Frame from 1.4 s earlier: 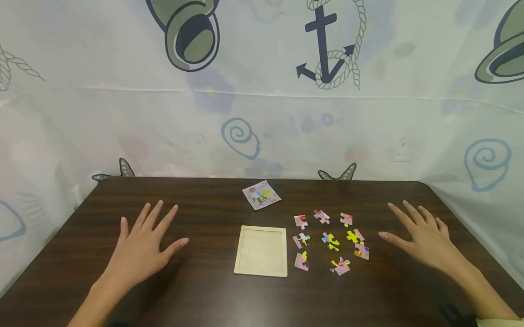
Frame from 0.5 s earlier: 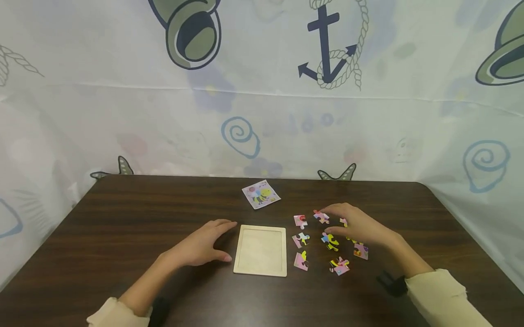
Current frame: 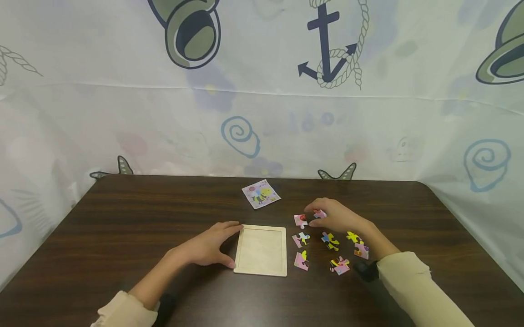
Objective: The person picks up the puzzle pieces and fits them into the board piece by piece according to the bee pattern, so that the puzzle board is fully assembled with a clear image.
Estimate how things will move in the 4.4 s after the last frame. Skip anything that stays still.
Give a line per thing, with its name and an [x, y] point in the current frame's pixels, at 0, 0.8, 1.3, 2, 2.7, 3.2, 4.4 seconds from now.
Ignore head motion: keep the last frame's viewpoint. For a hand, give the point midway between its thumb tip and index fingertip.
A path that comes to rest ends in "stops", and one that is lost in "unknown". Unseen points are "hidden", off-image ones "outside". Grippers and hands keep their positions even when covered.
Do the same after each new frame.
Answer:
square wooden puzzle board: [261, 251] [264, 247] [266, 242] stops
pink corner puzzle piece with red flower: [300, 221] [300, 221] [301, 221] [300, 221] [285, 217] [258, 225] [252, 227]
right hand: [301, 218] [295, 221] [298, 221] [298, 221] [283, 218] [255, 225] [249, 228]

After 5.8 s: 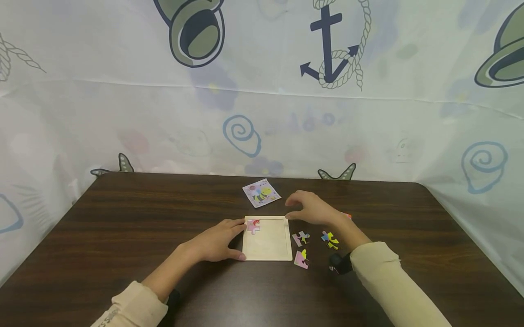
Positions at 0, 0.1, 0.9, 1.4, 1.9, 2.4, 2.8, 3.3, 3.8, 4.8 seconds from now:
pink edge puzzle piece with red tab: hidden hidden [321, 215] [320, 216] [320, 216] [320, 217] [320, 217] [320, 216] [303, 211] [265, 224]
right hand: [280, 211] [288, 210] [316, 217] [316, 218] [317, 218] [316, 219] [316, 220] [316, 218] [299, 214] [261, 226]

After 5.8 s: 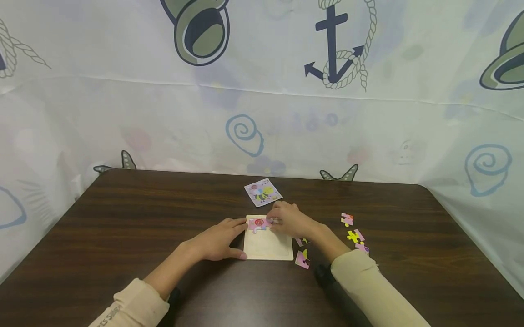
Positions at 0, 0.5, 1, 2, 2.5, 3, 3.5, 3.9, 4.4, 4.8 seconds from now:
right hand: [261, 225] [261, 226] [262, 226] [297, 212] [333, 212] [343, 219] stops

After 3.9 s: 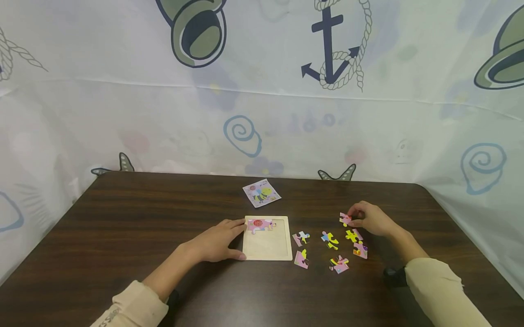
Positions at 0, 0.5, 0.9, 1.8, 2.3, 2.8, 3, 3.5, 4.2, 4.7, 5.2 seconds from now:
pink corner puzzle piece with yellow tab: [346, 219] [346, 219] [345, 218] [322, 211] [292, 221] [279, 225] stops
right hand: [342, 220] [342, 220] [342, 219] [318, 213] [288, 223] [276, 226] [275, 227] stops

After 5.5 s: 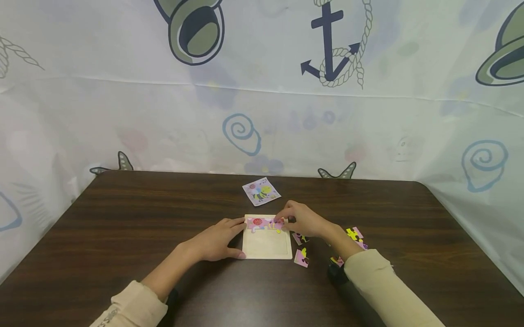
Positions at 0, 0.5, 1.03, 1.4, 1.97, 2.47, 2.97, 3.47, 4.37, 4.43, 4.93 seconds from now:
pink edge puzzle piece with bee wing and tail: [300, 238] [300, 238] [300, 238] [300, 238] [301, 237] [302, 236] [303, 235] [302, 228] [271, 234] [268, 234] [257, 234]
right hand: [272, 226] [281, 223] [297, 234] [297, 237] [297, 238] [297, 238] [299, 237] [298, 230] [269, 234] [267, 234] [255, 234]

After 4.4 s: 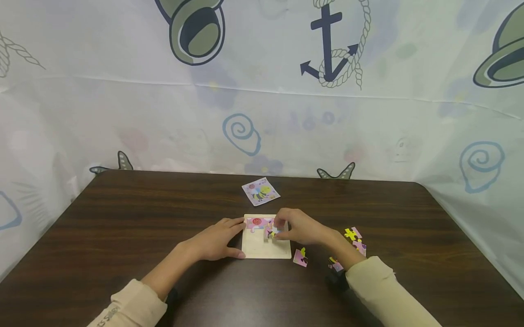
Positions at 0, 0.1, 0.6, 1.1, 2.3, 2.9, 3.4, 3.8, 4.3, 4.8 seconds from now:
pink edge puzzle piece with bee wing and tail: [270, 233] [267, 233] [256, 234] stops
right hand: [268, 233] [266, 233] [254, 234] [251, 235] [251, 234] [252, 235] [261, 223] [278, 222] [307, 224] [323, 232]

